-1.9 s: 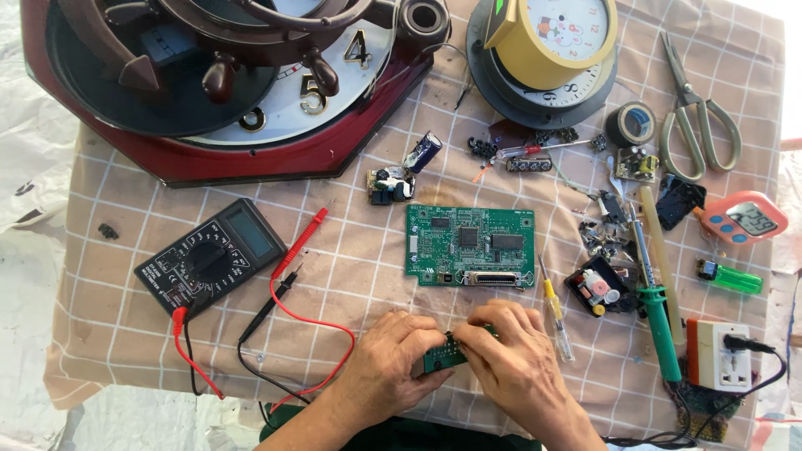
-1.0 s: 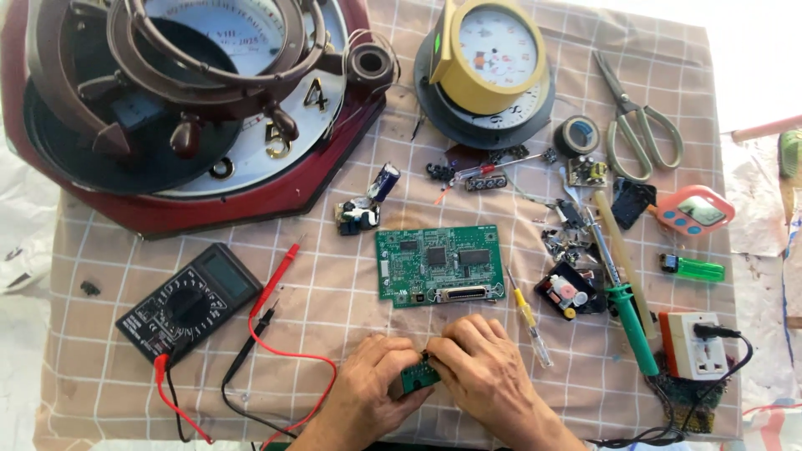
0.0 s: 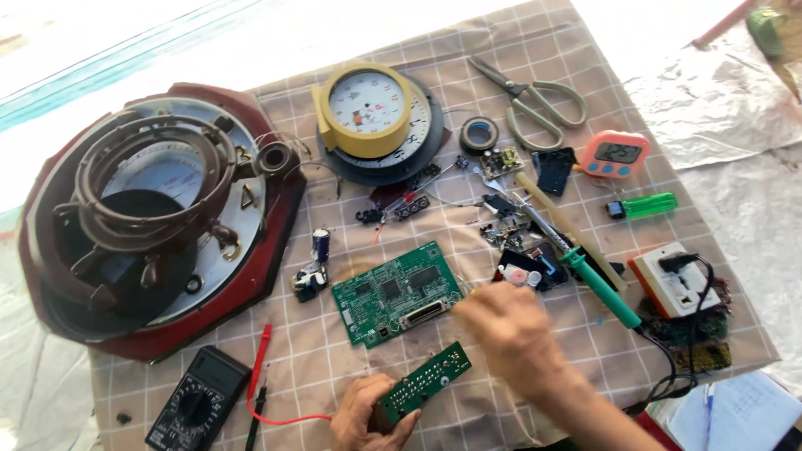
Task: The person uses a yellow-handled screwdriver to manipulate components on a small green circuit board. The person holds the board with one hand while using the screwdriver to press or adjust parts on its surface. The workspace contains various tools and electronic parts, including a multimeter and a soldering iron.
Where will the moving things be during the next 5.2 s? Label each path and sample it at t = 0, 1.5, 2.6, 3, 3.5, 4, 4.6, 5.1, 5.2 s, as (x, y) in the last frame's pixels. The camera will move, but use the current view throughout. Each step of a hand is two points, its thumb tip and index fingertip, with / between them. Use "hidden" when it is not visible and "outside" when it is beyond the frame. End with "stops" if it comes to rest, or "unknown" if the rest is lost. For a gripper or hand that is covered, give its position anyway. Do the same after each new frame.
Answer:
small narrow green circuit board: (424, 382) (405, 394) (371, 418) (371, 423) (371, 425) (376, 418) (378, 415) (372, 416) (371, 416)
left hand: (417, 410)/(393, 386) (396, 422)/(373, 392) (394, 429)/(362, 384) (396, 428)/(359, 385) (397, 424)/(355, 379) stops
right hand: (463, 318)/(450, 317) (441, 342)/(435, 332) (380, 419)/(360, 406) (381, 428)/(356, 412) (377, 426)/(350, 414) (388, 422)/(363, 405) (386, 410)/(369, 392) (384, 419)/(369, 405) (383, 419)/(369, 406)

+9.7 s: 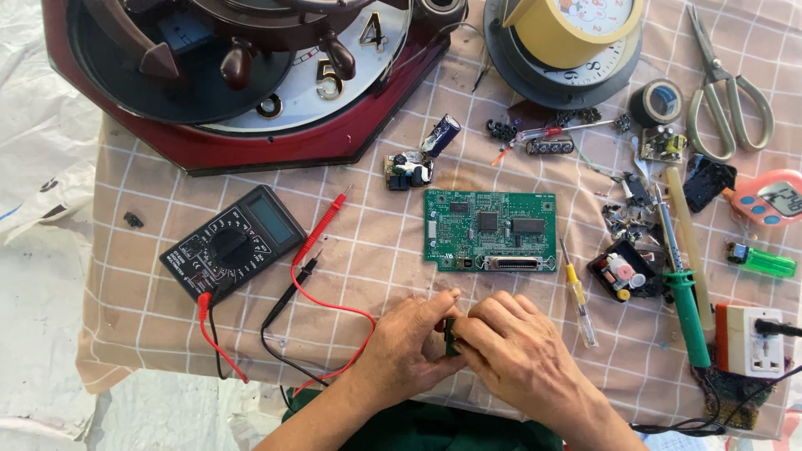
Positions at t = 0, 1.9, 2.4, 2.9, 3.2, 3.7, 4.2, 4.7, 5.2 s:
small narrow green circuit board: (451, 337) (569, 328) (519, 325) (499, 318) (497, 317) (495, 318) (495, 320) (496, 322) (490, 332)
yellow-handled screwdriver: (578, 294) (578, 294) (554, 293) (571, 333) (553, 367) (550, 343) (548, 343) (550, 341) (544, 351)
right hand: (461, 343)/(457, 332) (504, 329)/(503, 303) (561, 331)/(578, 296) (618, 364)/(624, 354) (636, 394)/(632, 382) (634, 379)/(622, 360) (629, 379)/(619, 362) (580, 375)/(596, 345) (575, 369)/(582, 353)

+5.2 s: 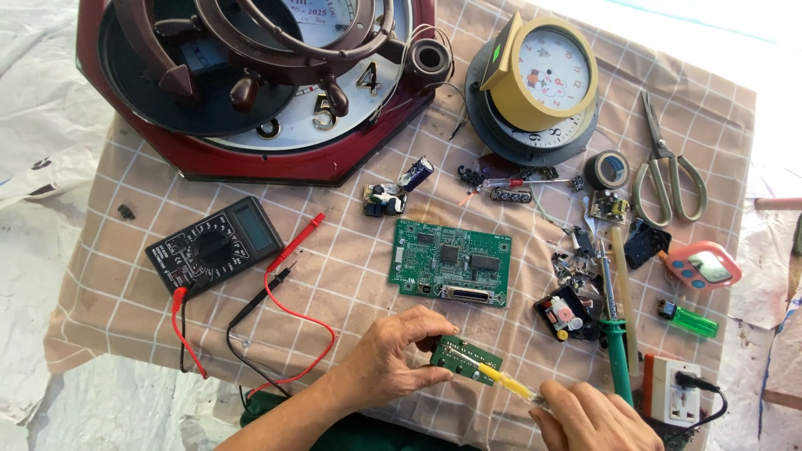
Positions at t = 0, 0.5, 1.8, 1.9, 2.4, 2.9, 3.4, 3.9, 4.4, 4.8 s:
small narrow green circuit board: (466, 360) (470, 367) (470, 363) (476, 364) (473, 360) (475, 361) (476, 365) (465, 370) (479, 346) (493, 350)
yellow-handled screwdriver: (515, 387) (513, 395) (509, 350) (510, 351) (488, 360) (491, 358) (499, 355) (498, 355) (539, 352) (556, 340)
left hand: (447, 378)/(457, 336) (448, 387)/(463, 346) (448, 375)/(452, 331) (444, 360)/(449, 332) (453, 343)/(460, 336) (455, 339)/(452, 331) (452, 345)/(454, 333) (435, 349)/(437, 334) (434, 341)/(436, 329) (441, 366)/(456, 324)
right hand: (539, 404)/(546, 390) (530, 418)/(551, 402) (500, 381)/(500, 361) (498, 381)/(500, 363) (486, 386)/(487, 365) (490, 385)/(491, 363) (495, 383)/(495, 364) (494, 387)/(493, 367) (529, 367)/(537, 345) (533, 358)/(542, 343)

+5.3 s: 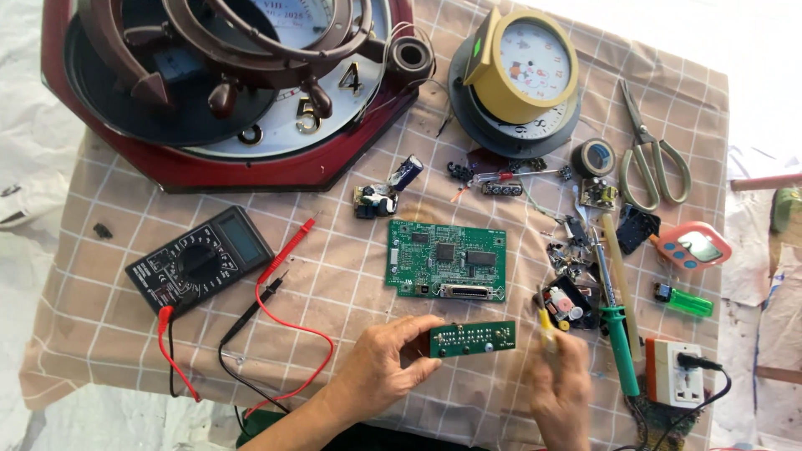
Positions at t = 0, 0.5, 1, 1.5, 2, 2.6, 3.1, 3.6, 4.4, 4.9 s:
small narrow green circuit board: (472, 338) (464, 334) (467, 332) (468, 330) (457, 329) stops
yellow-handled screwdriver: (546, 326) (570, 377) (512, 386) (472, 356) (463, 355) (463, 359) (462, 363) (454, 355) stops
right hand: (537, 363)/(544, 329) (594, 425)/(592, 398) (538, 410)/(522, 396) (464, 354)/(460, 331) (456, 346)/(450, 334) (449, 347)/(443, 336) (453, 359)/(443, 337) (447, 356)/(439, 337) (446, 351)/(441, 329) (448, 357)/(440, 336)

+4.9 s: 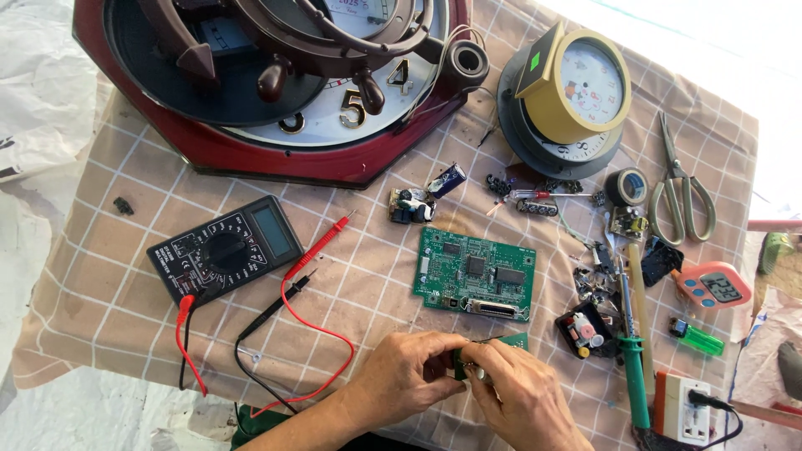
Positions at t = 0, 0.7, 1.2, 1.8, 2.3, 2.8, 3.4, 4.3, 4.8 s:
yellow-handled screwdriver: (479, 372) (480, 374) (475, 375) (559, 404) (552, 385) (554, 385) (548, 386) (551, 381) (543, 388)
right hand: (471, 374)/(466, 352) (469, 373)/(468, 358) (467, 375)/(466, 358) (581, 418)/(572, 410) (613, 408)/(587, 386) (621, 413)/(595, 387) (612, 409)/(588, 387) (614, 402)/(594, 379) (601, 412)/(585, 393)

